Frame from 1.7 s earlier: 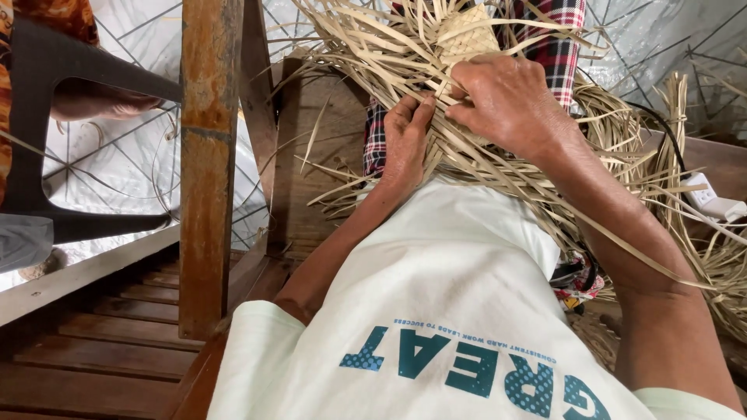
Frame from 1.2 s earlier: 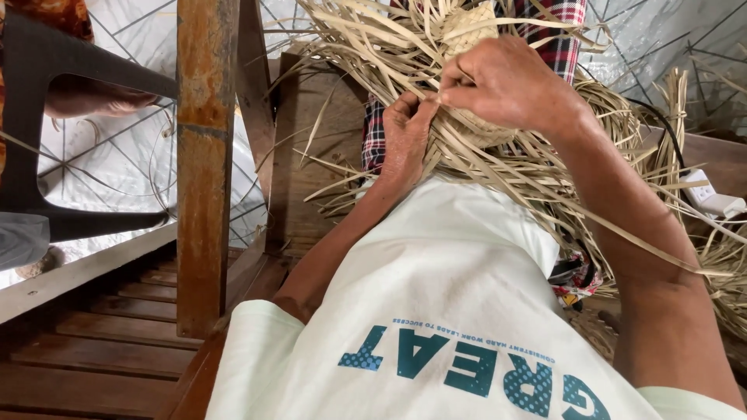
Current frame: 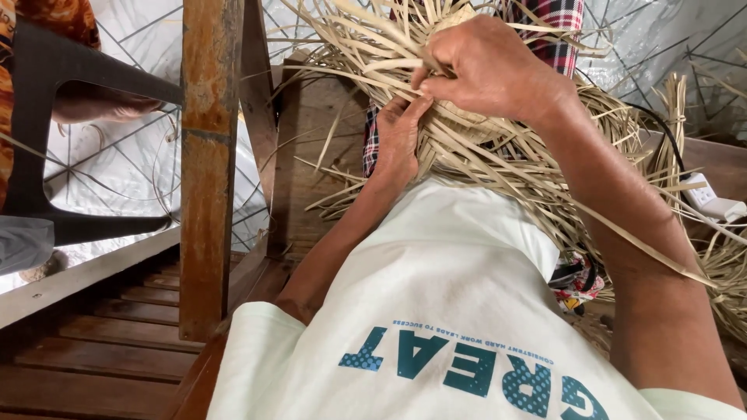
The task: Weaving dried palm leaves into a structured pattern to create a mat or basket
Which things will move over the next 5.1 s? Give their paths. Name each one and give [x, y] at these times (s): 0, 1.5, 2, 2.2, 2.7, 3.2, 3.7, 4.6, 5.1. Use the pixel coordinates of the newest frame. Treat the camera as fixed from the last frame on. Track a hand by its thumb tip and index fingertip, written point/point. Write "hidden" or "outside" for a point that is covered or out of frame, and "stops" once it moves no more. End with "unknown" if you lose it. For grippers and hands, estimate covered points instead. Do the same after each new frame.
left hand: [426, 100]/[417, 106] [430, 103]/[420, 108] [431, 97]/[436, 98] [428, 96]/[434, 109] [435, 98]/[436, 108] [438, 97]/[440, 98] [430, 96]/[425, 100] [436, 96]/[422, 83] [438, 95]/[429, 97]
right hand: [427, 87]/[457, 85] [432, 70]/[433, 61] [453, 64]/[454, 52] [455, 80]/[463, 78] [451, 97]/[454, 95] [432, 73]/[434, 74] [434, 101]/[464, 62] [434, 80]/[452, 75] [428, 77]/[446, 67]

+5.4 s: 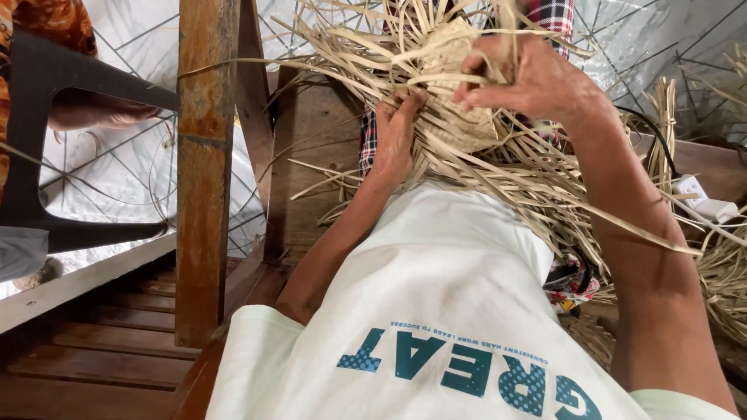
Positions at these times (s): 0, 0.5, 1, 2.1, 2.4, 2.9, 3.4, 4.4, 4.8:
left hand: [421, 95]/[425, 100] [423, 93]/[419, 102] [435, 82]/[422, 110] [389, 91]/[391, 102] [427, 97]/[417, 132] [415, 102]/[411, 123] [424, 102]/[425, 123] [419, 116]/[418, 121] [403, 107]/[392, 105]
right hand: [467, 101]/[467, 88] [619, 80]/[655, 81] [424, 177]/[434, 100] [456, 165]/[462, 84] [460, 161]/[473, 83] [580, 216]/[588, 162] [525, 201]/[509, 156] [428, 159]/[458, 76] [426, 156]/[457, 77]

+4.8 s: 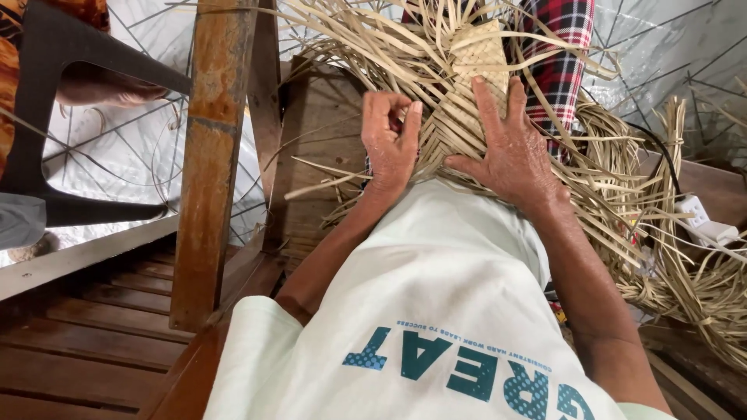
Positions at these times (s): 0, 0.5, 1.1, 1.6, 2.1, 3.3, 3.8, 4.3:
left hand: [421, 106]/[411, 104] [419, 89]/[422, 96] [419, 107]/[417, 112] [428, 112]/[429, 117] [433, 116]/[434, 127] [432, 117]/[429, 129] stops
right hand: [440, 157]/[476, 81] [438, 157]/[478, 80] [443, 160]/[477, 81] [442, 159]/[477, 79] [440, 162]/[477, 82] [549, 180]/[558, 118] [485, 104]/[483, 61] [462, 77]/[475, 21]

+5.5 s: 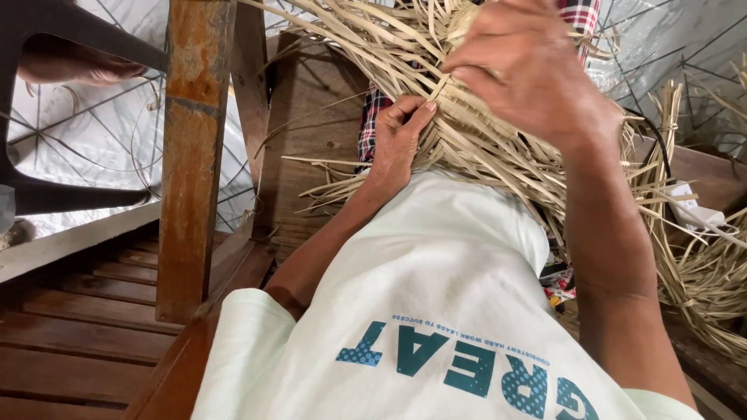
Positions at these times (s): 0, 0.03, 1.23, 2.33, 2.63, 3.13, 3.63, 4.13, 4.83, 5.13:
left hand: [430, 108]/[435, 117] [431, 108]/[435, 117] [432, 106]/[436, 114] [426, 100]/[429, 113] [428, 101]/[432, 112] [429, 102]/[435, 114] [428, 100]/[425, 116] [429, 99]/[428, 110] [424, 103]/[425, 103] [425, 101]/[422, 110]
right hand: [452, 68]/[450, 71] [444, 66]/[443, 73] [457, 140]/[462, 145] [447, 109]/[468, 111] [449, 112]/[459, 110] [422, 70]/[417, 68] [425, 77]/[424, 78] [425, 78]/[434, 83] [416, 95]/[426, 94] [449, 109]/[459, 108]

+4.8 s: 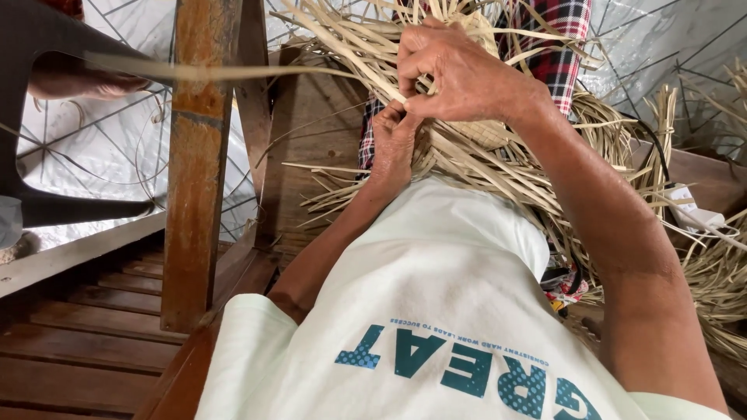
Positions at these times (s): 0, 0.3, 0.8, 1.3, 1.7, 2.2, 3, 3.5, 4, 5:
left hand: [421, 111]/[422, 110] [421, 108]/[419, 117] [424, 104]/[427, 108] [423, 103]/[428, 109] [424, 107]/[428, 109] [424, 103]/[429, 107] [428, 106]/[428, 106] [418, 100]/[418, 110] [425, 98]/[429, 107] [427, 95]/[422, 76]
right hand: [412, 103]/[421, 102] [444, 116]/[454, 114] [449, 94]/[459, 100] [460, 106]/[471, 107] [431, 98]/[436, 95] [425, 82]/[420, 79] [427, 85]/[437, 82] [454, 107]/[477, 100] [458, 95]/[470, 80] [420, 99]/[411, 86]

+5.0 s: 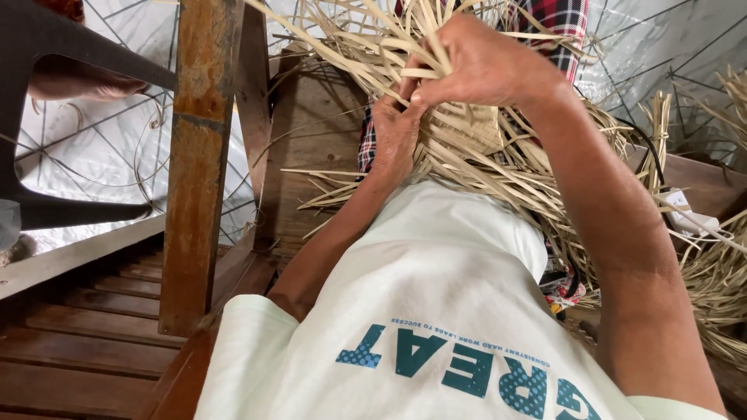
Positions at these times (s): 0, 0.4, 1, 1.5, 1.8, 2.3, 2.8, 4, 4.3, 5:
partly woven palm leaf basket: [458, 100] [459, 99] [458, 101] [457, 97] [458, 97] [444, 95] [446, 97] [462, 93] [464, 91] [472, 93]
left hand: [426, 98]/[421, 80] [427, 99]/[416, 94] [433, 97]/[430, 97] [429, 96]/[422, 98] [438, 97]/[431, 96] [413, 72]/[410, 73] [292, 35]/[298, 45] [435, 89]/[437, 108] [437, 88]/[436, 107] [445, 90]/[439, 107]
right hand: [419, 102]/[411, 89] [431, 79]/[442, 68] [464, 118]/[466, 104] [566, 125]/[615, 134] [448, 188]/[458, 146] [438, 156]/[468, 93] [440, 166]/[470, 102] [461, 152]/[487, 97] [490, 103]/[472, 99] [400, 176]/[394, 170]

